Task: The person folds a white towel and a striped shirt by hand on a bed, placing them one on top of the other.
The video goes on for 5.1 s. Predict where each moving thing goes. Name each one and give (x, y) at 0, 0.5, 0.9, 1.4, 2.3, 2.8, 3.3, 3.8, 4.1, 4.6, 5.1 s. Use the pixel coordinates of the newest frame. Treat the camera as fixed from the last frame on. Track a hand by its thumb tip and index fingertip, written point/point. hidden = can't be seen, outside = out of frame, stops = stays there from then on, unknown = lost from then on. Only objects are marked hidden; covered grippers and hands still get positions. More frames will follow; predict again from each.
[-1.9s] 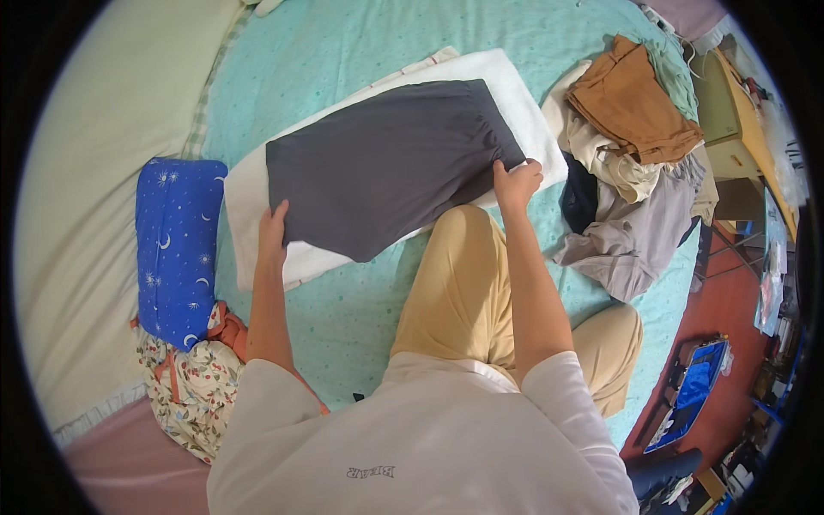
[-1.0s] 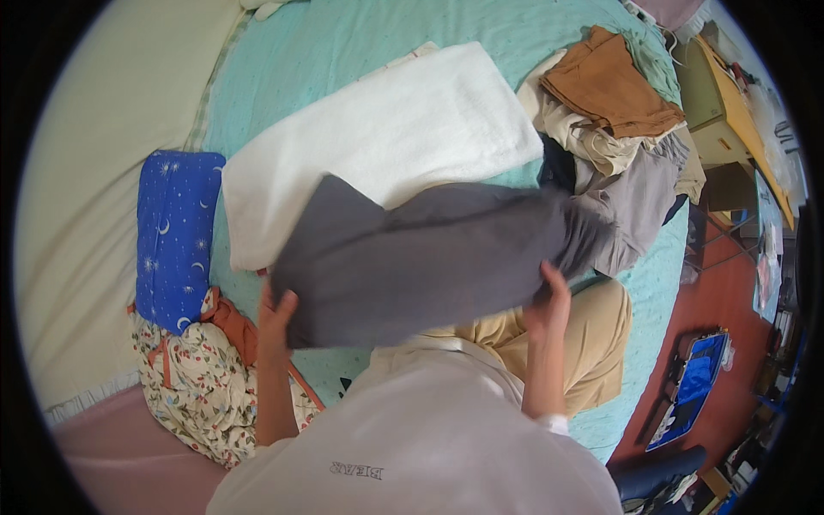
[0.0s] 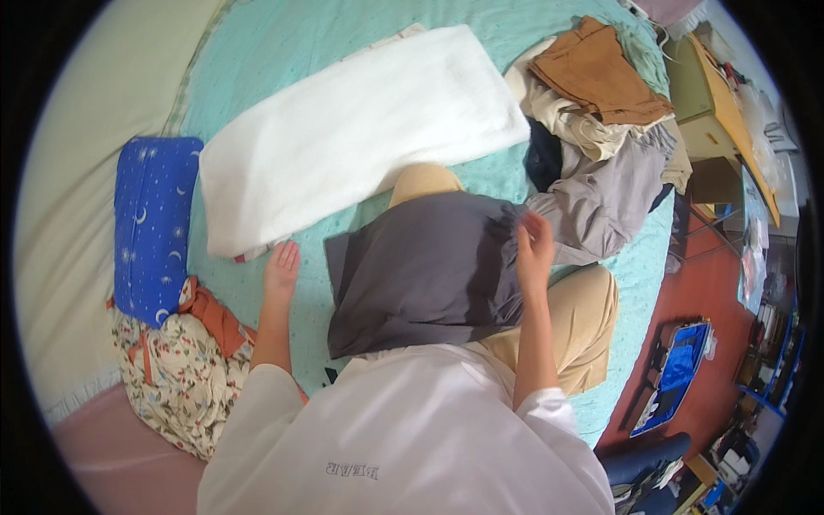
white towel: (360, 131) (371, 132) (374, 129) (319, 136) (313, 146) (315, 173) (316, 178) (317, 223) (357, 213) (331, 228) (345, 222)
left hand: (275, 249)/(285, 244) (266, 236)/(272, 239) (270, 239)/(277, 237) (292, 202)/(301, 198) (338, 178)/(326, 151) (357, 233)/(348, 206) (334, 244)/(337, 222) (127, 223)/(160, 164) (391, 231)/(389, 229) (179, 221)/(200, 200) (440, 263)/(438, 252)
right hand: (522, 228)/(528, 214) (470, 143)/(480, 146) (479, 122)/(478, 124) (366, 191)/(355, 175) (388, 205)/(380, 177) (392, 190)/(386, 174) (414, 190)/(405, 177) (470, 253)/(448, 219) (450, 289)/(438, 266) (468, 195)/(463, 187) (448, 234)/(440, 220)

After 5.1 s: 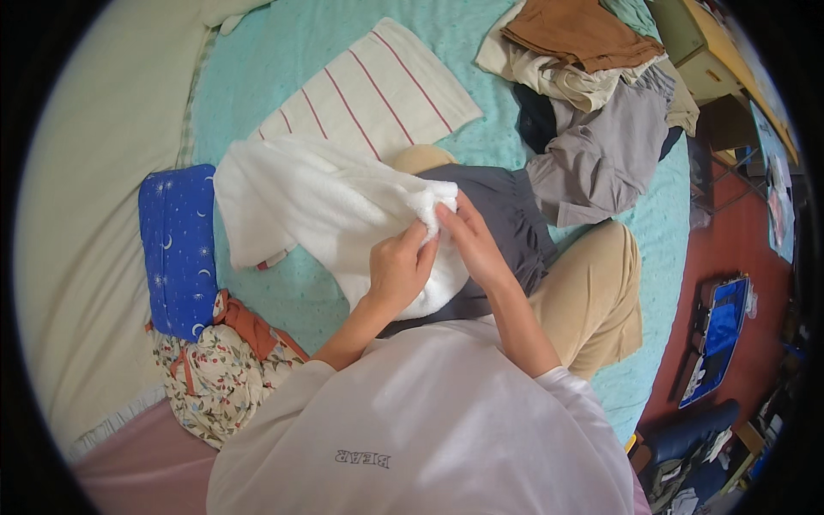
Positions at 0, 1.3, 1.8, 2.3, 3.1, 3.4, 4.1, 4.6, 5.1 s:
white towel: (337, 212) (547, 70) hidden hidden (603, 398) (575, 354) (571, 352) (561, 341) (572, 339)
left hand: (435, 237)/(432, 227) (354, 173)/(366, 158) unknown

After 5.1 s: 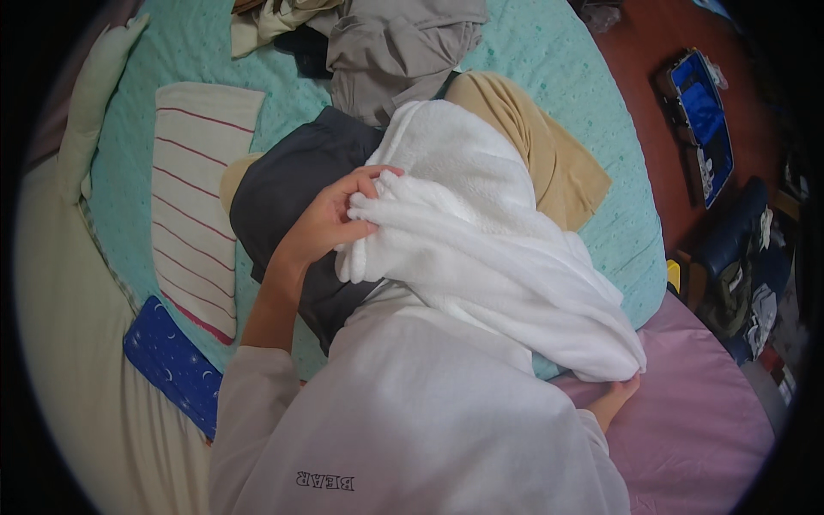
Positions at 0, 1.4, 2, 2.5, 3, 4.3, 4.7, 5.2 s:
white towel: (479, 245) (492, 250) (507, 252) (692, 114) hidden (550, 214) (551, 213) (556, 202)
left hand: (378, 235)/(381, 209) (386, 253)/(408, 228) (361, 192)/(373, 167) unknown

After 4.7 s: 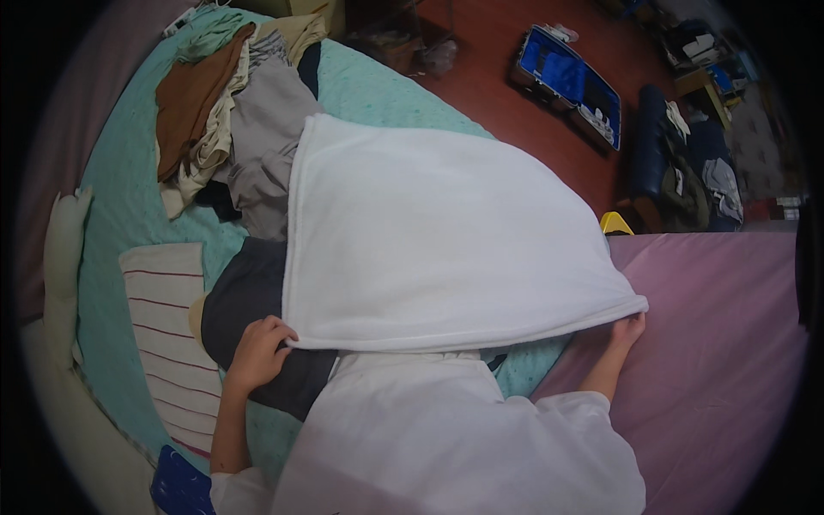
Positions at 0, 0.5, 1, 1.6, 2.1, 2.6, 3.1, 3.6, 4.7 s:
white towel: (444, 238) (447, 229) (386, 232) (376, 243) (359, 256) (358, 250) (376, 233) (344, 230) (105, 369)
left hand: (286, 350)/(292, 341) (481, 336)/(489, 305) (472, 347)/(477, 320) (442, 373)/(439, 348) (327, 323)/(328, 311) (294, 333)/(307, 323) (338, 322)/(355, 312) (261, 313)/(270, 289) (141, 449)/(144, 442)
right hand: (639, 305)/(636, 294) (656, 254)/(649, 238) (318, 340)/(296, 309) (397, 221)/(386, 214) (347, 105)/(338, 99) (335, 95)/(340, 93) (490, 173)/(475, 183) (485, 82)/(463, 86) (101, 263)/(101, 256)

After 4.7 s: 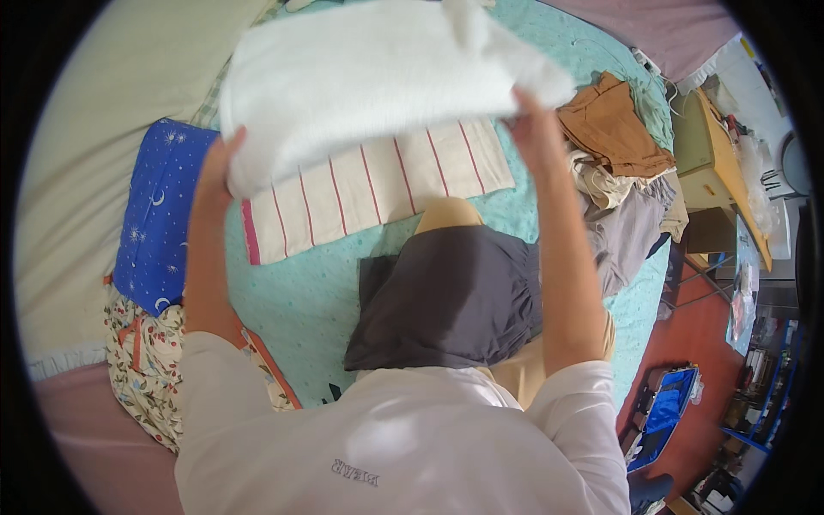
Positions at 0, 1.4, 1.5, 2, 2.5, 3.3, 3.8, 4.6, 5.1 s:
white towel: (380, 77) (383, 137) (383, 137) (383, 137) (383, 137) (380, 147) (364, 77) (375, 141) (382, 136)
left hand: (250, 126)/(253, 125) (377, 144)/(373, 120) (344, 139)/(340, 117) (322, 125)/(317, 104) (317, 126)/(311, 108) (299, 214)/(296, 220) (165, 122)/(183, 110) (289, 190)/(284, 196) (289, 191)/(290, 188)
right hand: (525, 86)/(520, 78) (399, 146)/(399, 122) (423, 135)/(423, 113) (406, 100)/(406, 81) (449, 91)/(451, 73) (487, 172)/(490, 179) (530, 26)/(521, 29) (476, 155)/(490, 161) (464, 152)/(474, 143)

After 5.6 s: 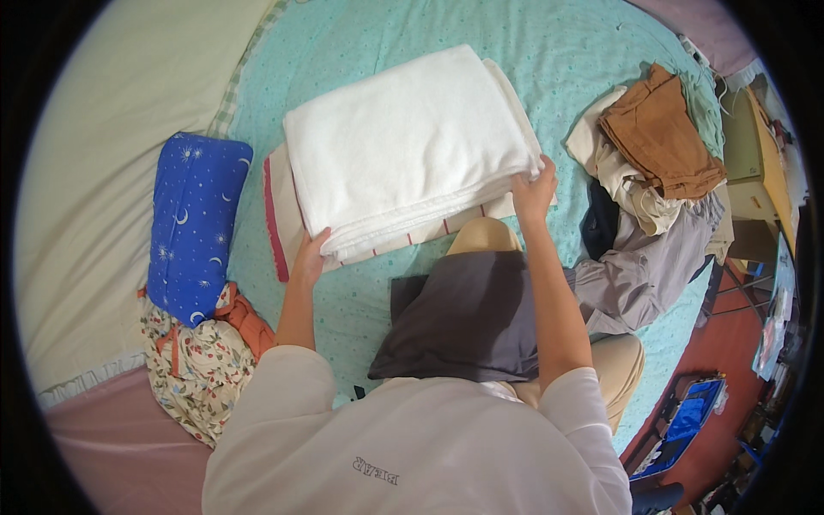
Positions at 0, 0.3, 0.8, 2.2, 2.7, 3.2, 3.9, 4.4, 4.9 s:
dark gray shorts: (466, 318) (466, 318) (466, 318) (466, 318) (481, 311) (490, 327) (491, 334) (397, 106) (421, 147)
left hand: (328, 228)/(321, 217) (327, 232)/(330, 230) (371, 198)/(356, 172) (463, 231)/(461, 207) (383, 312)/(372, 306) (366, 334)/(376, 330) (290, 274)/(296, 267) (249, 190)/(244, 178) (315, 225)/(306, 216)
right hand: (521, 176)/(541, 159) (536, 177)/(541, 163) (449, 177)/(448, 148) (563, 335)/(577, 324) (540, 323)/(556, 317) (564, 334)/(558, 326) (648, 287)/(634, 275) (558, 92)/(549, 88) (540, 142)/(549, 137)

